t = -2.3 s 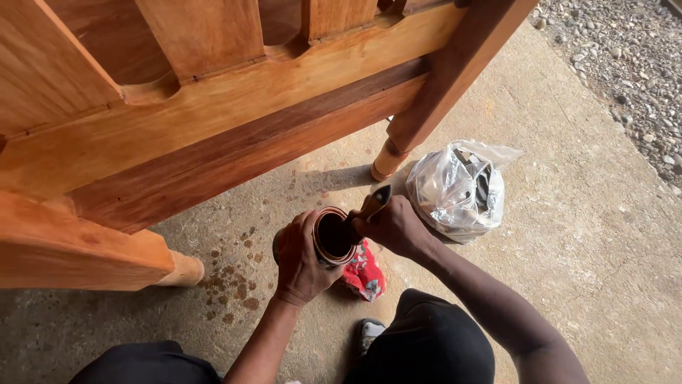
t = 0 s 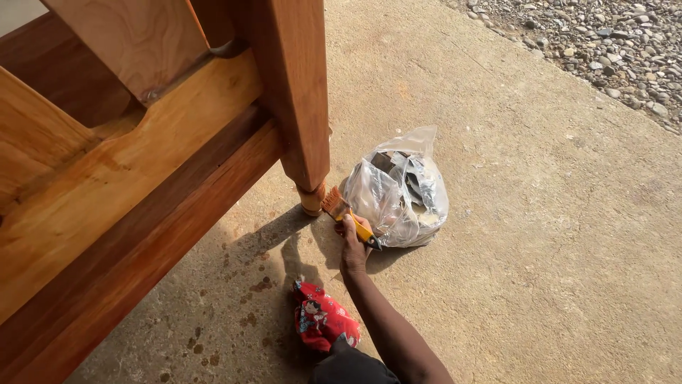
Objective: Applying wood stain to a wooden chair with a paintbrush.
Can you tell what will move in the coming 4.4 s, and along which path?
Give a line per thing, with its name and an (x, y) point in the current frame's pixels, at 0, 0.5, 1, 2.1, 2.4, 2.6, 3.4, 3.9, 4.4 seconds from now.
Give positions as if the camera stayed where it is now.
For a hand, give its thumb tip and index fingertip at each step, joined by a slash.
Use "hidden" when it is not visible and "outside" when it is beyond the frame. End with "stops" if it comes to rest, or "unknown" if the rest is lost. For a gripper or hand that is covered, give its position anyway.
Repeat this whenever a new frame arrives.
paintbrush with yellow handle: (352, 220) (345, 218) (306, 218) outside (190, 368) (163, 376) (182, 376) (158, 370) (190, 366)
right hand: (348, 217)/(347, 216) (343, 214)/(342, 214) (312, 224)/(308, 210) (181, 382)/outside (182, 369)/(187, 366) (152, 382)/(158, 378) (174, 378)/(180, 373) (145, 379)/(155, 374) (185, 361)/(187, 360)

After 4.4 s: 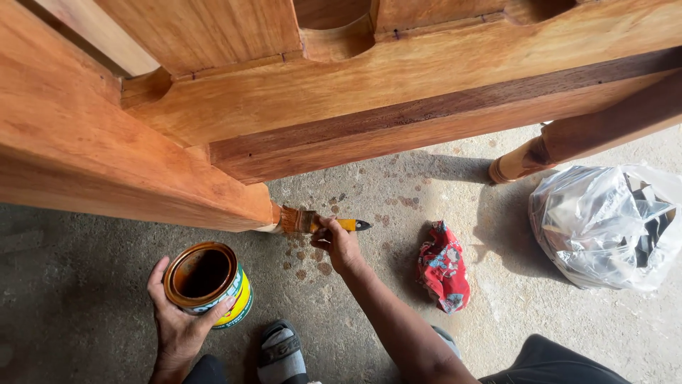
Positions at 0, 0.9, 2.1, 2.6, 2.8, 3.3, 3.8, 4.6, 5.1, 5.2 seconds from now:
yellow and green can of wood stain: (208, 284) (207, 280) (207, 288) (212, 291) (210, 293) (210, 294) (212, 295) (209, 287) (195, 292) (196, 292)
paintbrush with yellow handle: (323, 224) (321, 204) (331, 202) (323, 203) (299, 186) (309, 188) (308, 189) (312, 229) (310, 249) (303, 261)
left hand: (227, 299)/(168, 260) (225, 296)/(167, 261) (225, 303)/(165, 272) (225, 305)/(168, 275) (225, 309)/(167, 281) (224, 310)/(167, 280) (225, 308)/(169, 281) (224, 302)/(165, 274) (214, 304)/(151, 276) (214, 303)/(153, 275)
right hand: (325, 218)/(321, 218) (320, 200)/(320, 205) (326, 199)/(327, 202) (318, 200)/(319, 203) (296, 189)/(297, 180) (298, 191)/(296, 176) (302, 191)/(302, 182) (305, 227)/(311, 228) (315, 260)/(297, 252) (311, 266)/(294, 257)

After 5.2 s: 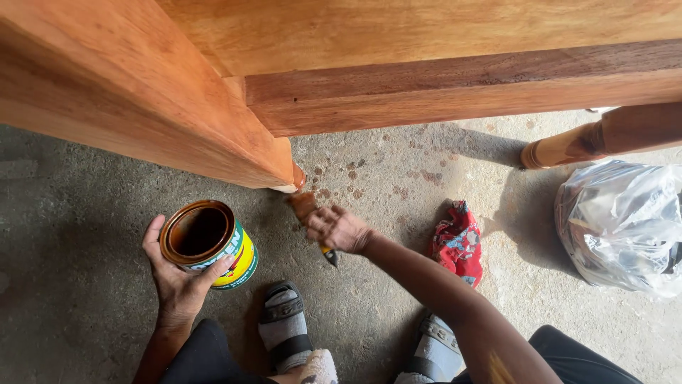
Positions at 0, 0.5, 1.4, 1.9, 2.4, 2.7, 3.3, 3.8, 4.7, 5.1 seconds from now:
yellow and green can of wood stain: (208, 243) (210, 242) (214, 239) (213, 237) (213, 235) (211, 231) (210, 229) (210, 226) (205, 226) (196, 231)
paintbrush with yellow handle: (315, 228) (311, 231) (317, 227) (322, 231) (339, 213) (306, 235) (291, 235) (343, 195) (301, 246) (306, 248)
left hand: (226, 257)/(164, 219) (230, 256)/(165, 218) (234, 252)/(172, 213) (233, 248)/(170, 213) (233, 247)/(171, 212) (230, 245)/(169, 212) (230, 241)/(169, 206) (230, 238)/(167, 205) (224, 237)/(164, 203) (217, 240)/(154, 205)
right hand: (322, 235)/(306, 224) (318, 238)/(309, 228) (321, 234)/(310, 223) (325, 241)/(312, 227) (340, 225)/(330, 215) (317, 240)/(310, 238) (295, 244)/(286, 230) (334, 192)/(338, 194) (294, 242)/(300, 246) (306, 253)/(303, 244)

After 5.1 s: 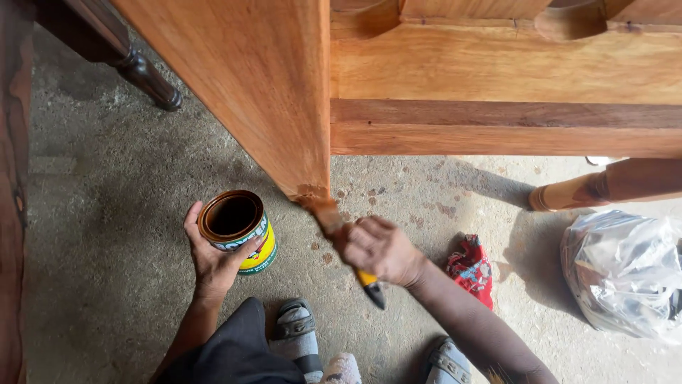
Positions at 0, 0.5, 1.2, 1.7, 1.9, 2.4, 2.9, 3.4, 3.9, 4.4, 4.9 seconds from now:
yellow and green can of wood stain: (238, 229) (232, 227) (226, 233) (227, 232) (224, 233) (217, 236) (210, 249) (210, 251) (216, 254) (217, 248) (218, 248)
paintbrush with yellow handle: (345, 249) (343, 245) (327, 243) (311, 249) (274, 234) (257, 217) (301, 240) (333, 277) (345, 281) (360, 259) (330, 257)
left hand: (257, 239)/(202, 203) (254, 240)/(198, 203) (247, 242)/(187, 208) (248, 240)/(189, 209) (245, 241)/(189, 213) (235, 246)/(180, 219) (231, 251)/(171, 225) (233, 252)/(165, 227) (237, 252)/(172, 226) stops
right hand: (344, 254)/(343, 244) (336, 246)/(337, 235) (322, 249)/(320, 233) (309, 253)/(304, 238) (270, 239)/(265, 217) (245, 231)/(252, 216) (310, 246)/(315, 238) (326, 253)/(328, 251) (331, 261)/(327, 244) (343, 239)/(347, 237) (335, 257)/(329, 247)

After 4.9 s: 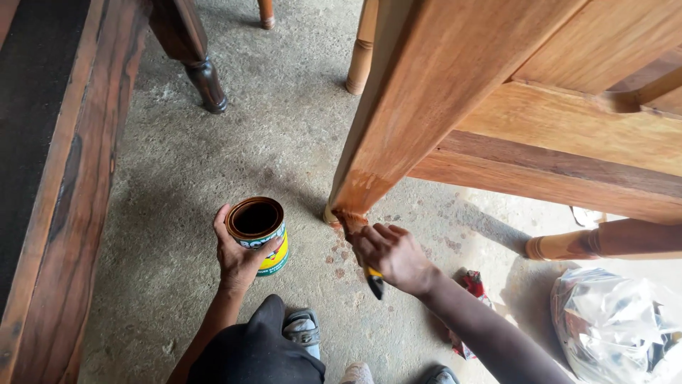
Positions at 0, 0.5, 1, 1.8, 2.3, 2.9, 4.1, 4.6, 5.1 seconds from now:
yellow and green can of wood stain: (258, 234) (257, 234) (255, 237) (238, 236) stops
paintbrush with yellow handle: (361, 252) (390, 266) (410, 250) (316, 245) (308, 243) (308, 237) (326, 256) (345, 250) (341, 246)
left hand: (279, 239)/(226, 206) (277, 240)/(225, 207) (275, 241)/(222, 211) (261, 240)/(203, 219) (262, 245)/(208, 218) stops
right hand: (365, 253)/(363, 243) (386, 253)/(383, 246) (393, 229)/(399, 228) (315, 249)/(313, 240) (306, 238)/(311, 230) (310, 232)/(312, 225) (330, 262)/(325, 255) (341, 254)/(335, 247) (341, 255)/(333, 246)

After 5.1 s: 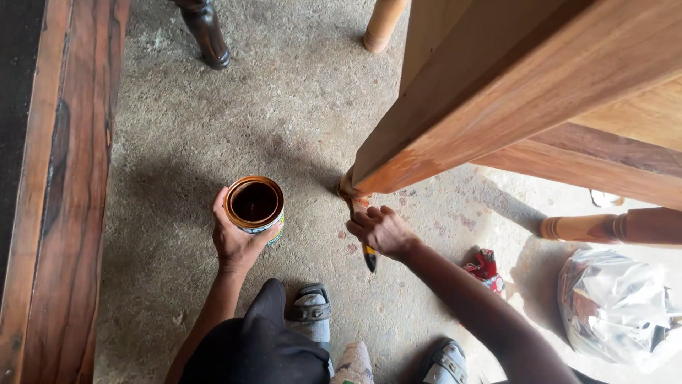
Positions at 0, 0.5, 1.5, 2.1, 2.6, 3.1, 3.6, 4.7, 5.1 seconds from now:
yellow and green can of wood stain: (255, 209) (254, 210) (255, 206) (259, 207) (264, 201) (266, 203) (267, 201) (281, 201) (281, 200)
paintbrush with yellow handle: (360, 227) (317, 213) (331, 228) (384, 222) (409, 205) (403, 213) (418, 190) (391, 204) (398, 206)
left hand: (279, 226)/(225, 190) (277, 226)/(225, 190) (277, 219)/(225, 187) (280, 220)/(228, 187) (284, 216)/(236, 181) (286, 215)/(237, 180) (286, 211)/(238, 183) (295, 212)/(257, 185) (295, 211)/(257, 182)
right hand: (359, 236)/(352, 227) (315, 214)/(315, 206) (331, 227)/(330, 223) (379, 214)/(385, 212) (404, 197)/(401, 199) (404, 204)/(396, 202) (418, 184)/(412, 183) (388, 199)/(388, 197) (398, 204)/(396, 202)

